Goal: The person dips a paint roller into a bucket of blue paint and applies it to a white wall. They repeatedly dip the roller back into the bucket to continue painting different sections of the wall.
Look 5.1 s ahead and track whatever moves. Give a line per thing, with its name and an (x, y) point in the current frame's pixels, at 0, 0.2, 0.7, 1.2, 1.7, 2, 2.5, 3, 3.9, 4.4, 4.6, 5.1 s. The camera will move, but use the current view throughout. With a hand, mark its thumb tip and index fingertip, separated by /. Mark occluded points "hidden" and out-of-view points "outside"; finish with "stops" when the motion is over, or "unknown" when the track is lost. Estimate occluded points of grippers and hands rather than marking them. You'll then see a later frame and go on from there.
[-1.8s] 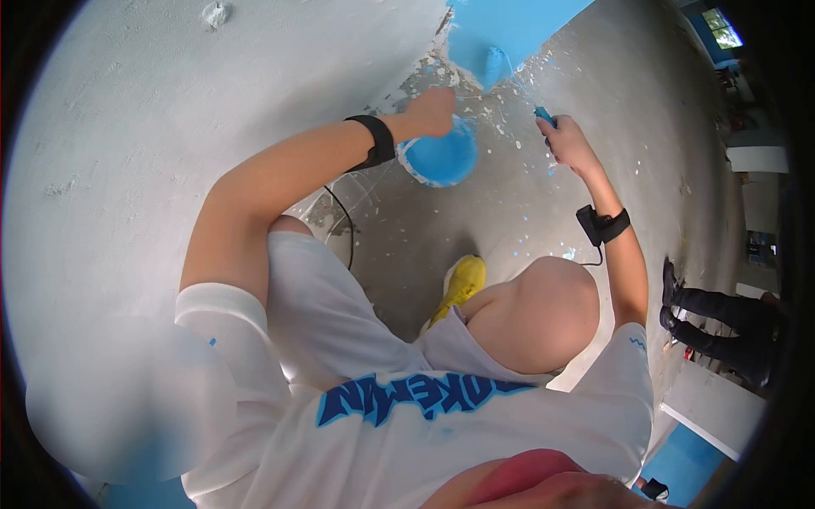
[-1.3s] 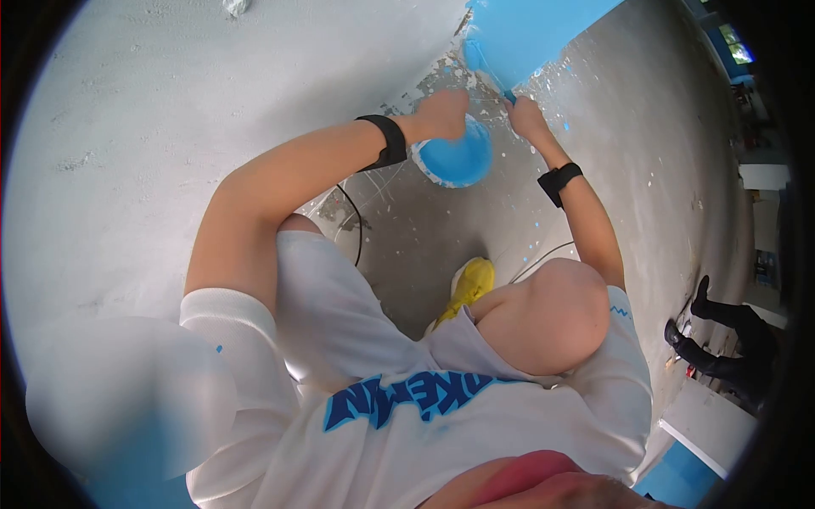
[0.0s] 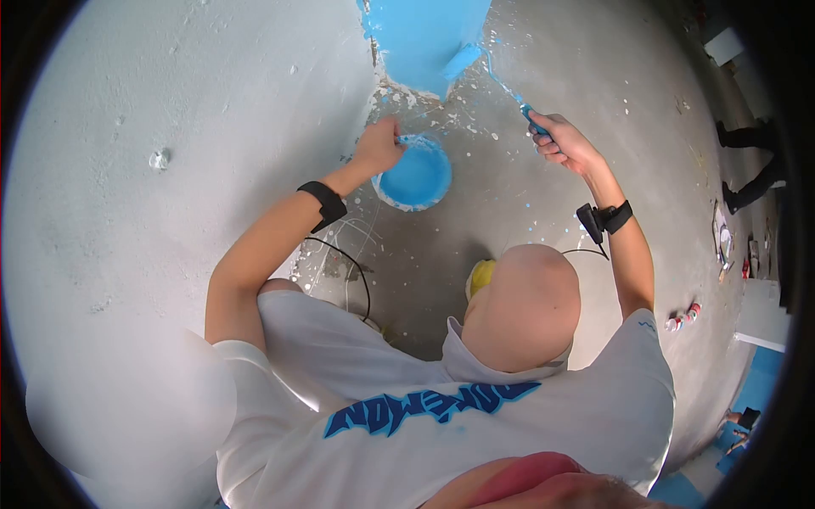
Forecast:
small bucket of blue paint: (413, 173) (415, 172) (415, 174) (412, 175) (409, 170) (397, 109) hidden hidden hidden hidden hidden hidden
blue paint roller: (500, 81) (492, 85) (480, 87) (472, 93) (510, 143) (615, 184) hidden hidden hidden hidden hidden hidden
left hand: (406, 148)/(399, 135) (403, 151)/(395, 138) (411, 149)/(403, 138) (407, 150)/(401, 137) (424, 136)/(410, 131) (419, 82)/(404, 84) unknown
right hand: (535, 113)/(543, 132) (509, 104)/(520, 117) (502, 106)/(511, 119) (488, 109)/(497, 120) (526, 164)/(534, 179) (624, 204)/(638, 232) unknown

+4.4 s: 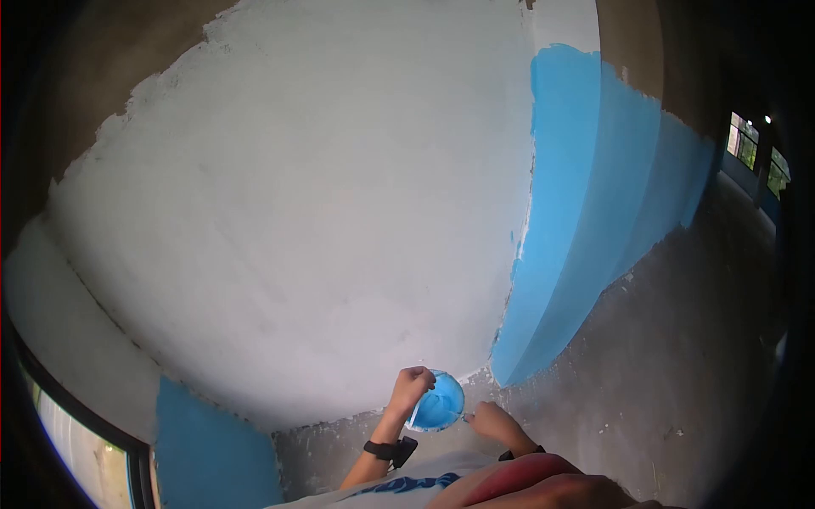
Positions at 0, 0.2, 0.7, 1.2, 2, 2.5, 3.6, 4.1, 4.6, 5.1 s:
small bucket of blue paint: (434, 401) (431, 399) (432, 405) (430, 409) (417, 401) stops
left hand: (432, 375)/(438, 381) (427, 375)/(432, 379) (430, 382)/(434, 385) (428, 385)/(430, 388) (409, 376)/(413, 377) (405, 377)/(411, 378) (403, 375)/(407, 384) (399, 372)/(408, 376) (403, 376)/(414, 379) (397, 370)/(411, 375)
right hand: (467, 417)/(480, 419) (465, 419)/(478, 421) (463, 420)/(476, 423) (462, 424)/(477, 428) (485, 445)/(496, 447) (494, 447)/(503, 445) (495, 447)/(504, 445) (482, 452)/(491, 451) stops

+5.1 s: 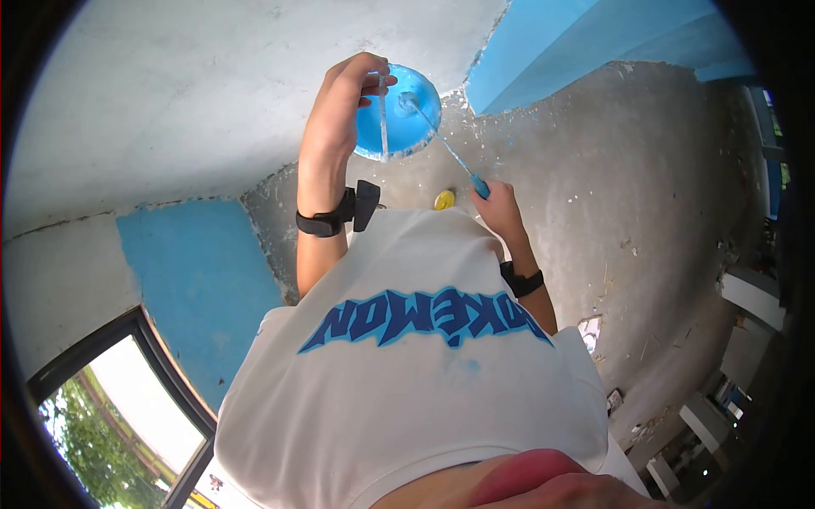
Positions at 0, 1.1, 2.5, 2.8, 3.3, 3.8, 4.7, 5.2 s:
small bucket of blue paint: (396, 113) (407, 113) (407, 109) (408, 110) (412, 110) (410, 114) (404, 107) (419, 107)
blue paint roller: (442, 141) (460, 137) (463, 147) (448, 143) (451, 144) (461, 139) (445, 137) (471, 123)
left hand: (370, 61)/(393, 70) (381, 58)/(396, 78) (386, 56)/(394, 80) (383, 58)/(393, 80) (392, 57)/(405, 84) (377, 56)/(389, 83) (359, 49)/(372, 75) (366, 49)/(384, 76)
right hand: (476, 188)/(485, 195) (491, 187)/(498, 194) (498, 199)/(511, 212) (485, 193)/(493, 204) (490, 196)/(497, 201) (490, 197)/(496, 205) (483, 195)/(491, 197) (510, 176)/(508, 198)

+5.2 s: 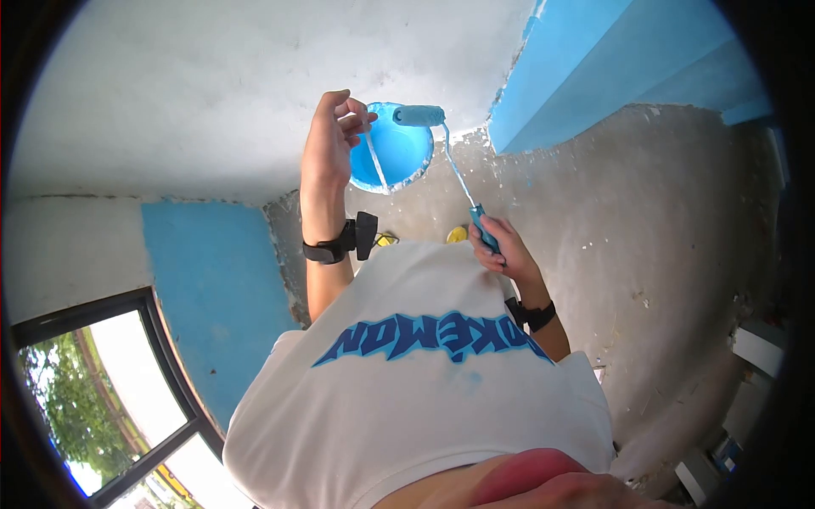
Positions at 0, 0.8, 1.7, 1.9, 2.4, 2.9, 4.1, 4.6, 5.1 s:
small bucket of blue paint: (388, 148) (390, 143) (386, 149) (376, 152) (364, 179) (362, 206) (357, 210) stops
blue paint roller: (451, 163) (505, 23) hidden hidden outside hidden hidden hidden hidden
left hand: (344, 94)/(359, 119) (342, 104)/(354, 126) (331, 114)/(350, 129) (323, 130)/(341, 140) (325, 167)/(339, 177) (325, 201)/(337, 209) (319, 214)/(334, 218) stops
right hand: (486, 217)/(481, 238) (539, 103)/(541, 113) unknown

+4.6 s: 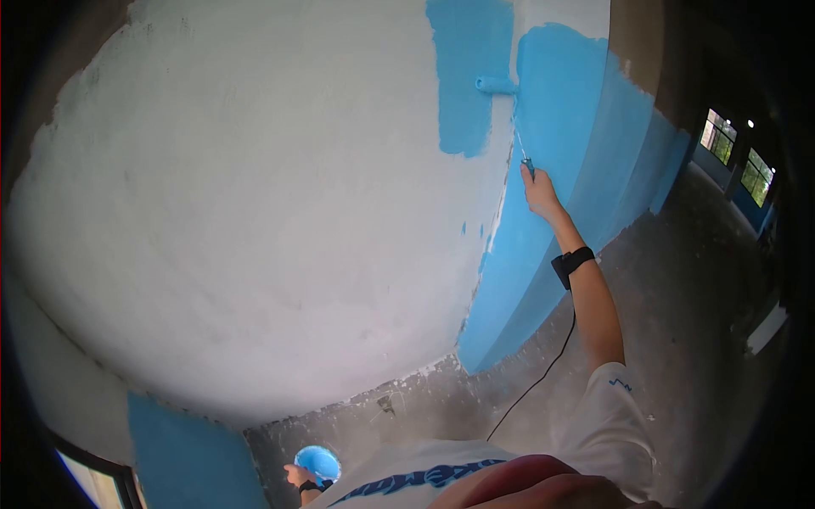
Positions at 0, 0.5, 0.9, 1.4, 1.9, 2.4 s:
blue paint roller: (517, 127) (521, 168) (535, 77) (503, 170) (498, 77) (438, 104)
right hand: (524, 166)/(528, 184) (537, 201)/(542, 217) (536, 92)/(542, 116) (499, 209)/(500, 229) (506, 125)/(510, 154) (440, 153)/(447, 168)

